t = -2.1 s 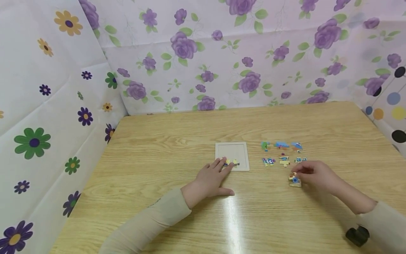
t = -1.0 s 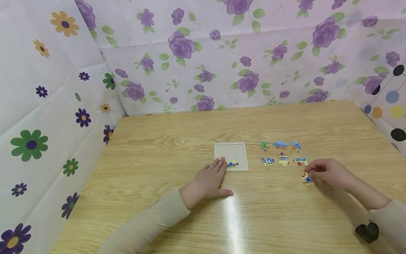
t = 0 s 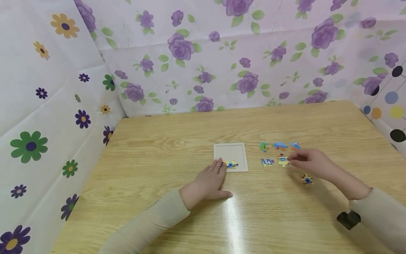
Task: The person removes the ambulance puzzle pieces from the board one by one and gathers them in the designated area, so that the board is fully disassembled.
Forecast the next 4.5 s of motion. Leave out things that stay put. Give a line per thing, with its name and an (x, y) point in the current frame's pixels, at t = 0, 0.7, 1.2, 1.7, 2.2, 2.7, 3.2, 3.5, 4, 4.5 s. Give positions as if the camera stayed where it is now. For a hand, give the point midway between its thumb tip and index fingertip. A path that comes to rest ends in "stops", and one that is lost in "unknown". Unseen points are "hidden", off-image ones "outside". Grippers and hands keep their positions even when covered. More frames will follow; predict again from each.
wide yellow puzzle piece with blue wheel and two tabs: (231, 165) (231, 165) (231, 165) (231, 165) (231, 165) (231, 165) (230, 164) (230, 164) (233, 161) (249, 161)
right hand: (283, 160) (255, 155) (238, 157) (229, 160) (229, 161) (229, 160) (229, 160) (229, 159) (233, 156) (249, 156)

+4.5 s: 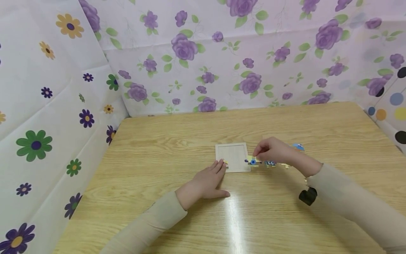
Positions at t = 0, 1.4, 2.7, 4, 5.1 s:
wide yellow puzzle piece with blue wheel and two tabs: (252, 162) (292, 181) stops
right hand: (252, 157) (289, 175) (275, 165) (224, 156) (220, 157)

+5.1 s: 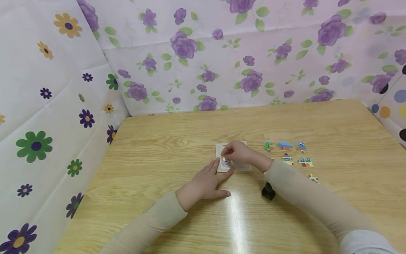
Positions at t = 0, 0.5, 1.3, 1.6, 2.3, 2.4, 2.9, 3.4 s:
yellow puzzle piece with dark blue stripe: (225, 163) (226, 163) (237, 158) (247, 159) (270, 170) (272, 172) (277, 177) (276, 177)
right hand: (221, 156) (223, 157) (234, 152) (244, 152) (266, 164) (269, 165) (272, 170) (271, 169)

